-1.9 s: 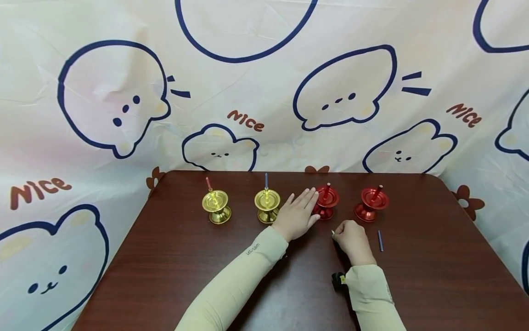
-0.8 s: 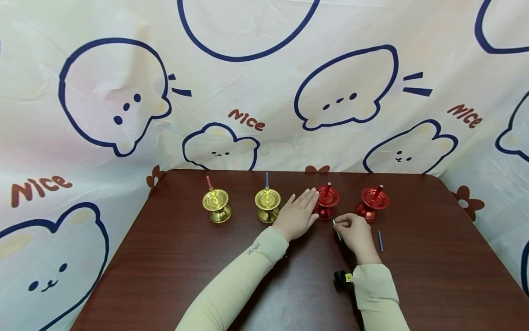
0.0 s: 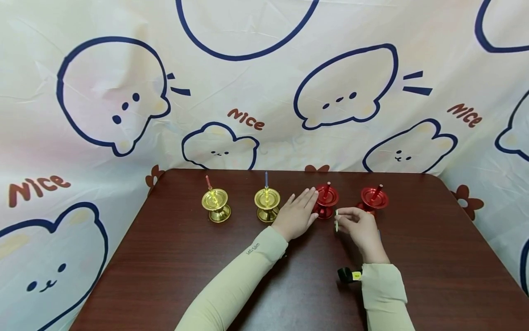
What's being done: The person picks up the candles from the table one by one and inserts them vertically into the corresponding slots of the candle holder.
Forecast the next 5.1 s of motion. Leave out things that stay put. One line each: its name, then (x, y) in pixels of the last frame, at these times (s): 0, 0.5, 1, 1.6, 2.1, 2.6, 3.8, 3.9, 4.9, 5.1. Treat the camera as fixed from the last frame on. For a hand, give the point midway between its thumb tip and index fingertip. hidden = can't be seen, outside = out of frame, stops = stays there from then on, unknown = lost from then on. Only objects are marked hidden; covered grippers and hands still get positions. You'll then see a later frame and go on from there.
green candle: (336, 222) (337, 217) (337, 210) (337, 199) (337, 187) (335, 178) stops
right hand: (331, 213) (332, 208) (332, 203) (333, 191) (334, 181) (332, 172) (328, 172) stops

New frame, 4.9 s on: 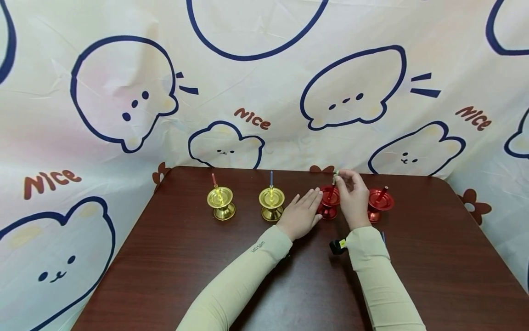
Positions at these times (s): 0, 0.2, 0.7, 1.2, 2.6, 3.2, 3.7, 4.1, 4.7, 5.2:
right hand: (332, 174) (333, 174) (339, 175) (350, 186) (388, 206) (383, 220) (383, 231) (380, 236) stops

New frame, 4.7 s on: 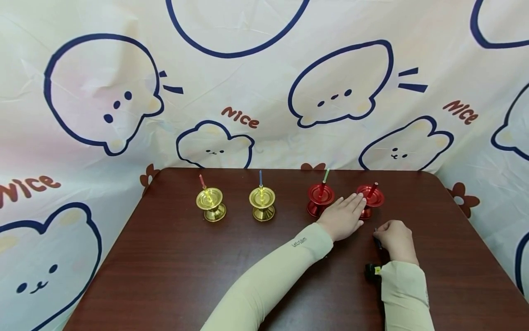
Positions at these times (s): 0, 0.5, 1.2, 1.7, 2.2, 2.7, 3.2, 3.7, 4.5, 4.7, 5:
purple-blue candle: (378, 239) (379, 241) (381, 239) (382, 234) (383, 229) (385, 221) (386, 214) (387, 207) (387, 194) (386, 188) (385, 183)
right hand: (372, 235) (372, 235) (374, 229) (376, 223) (379, 217) (381, 210) (383, 205) (384, 199) (385, 183) (385, 178) (385, 176)

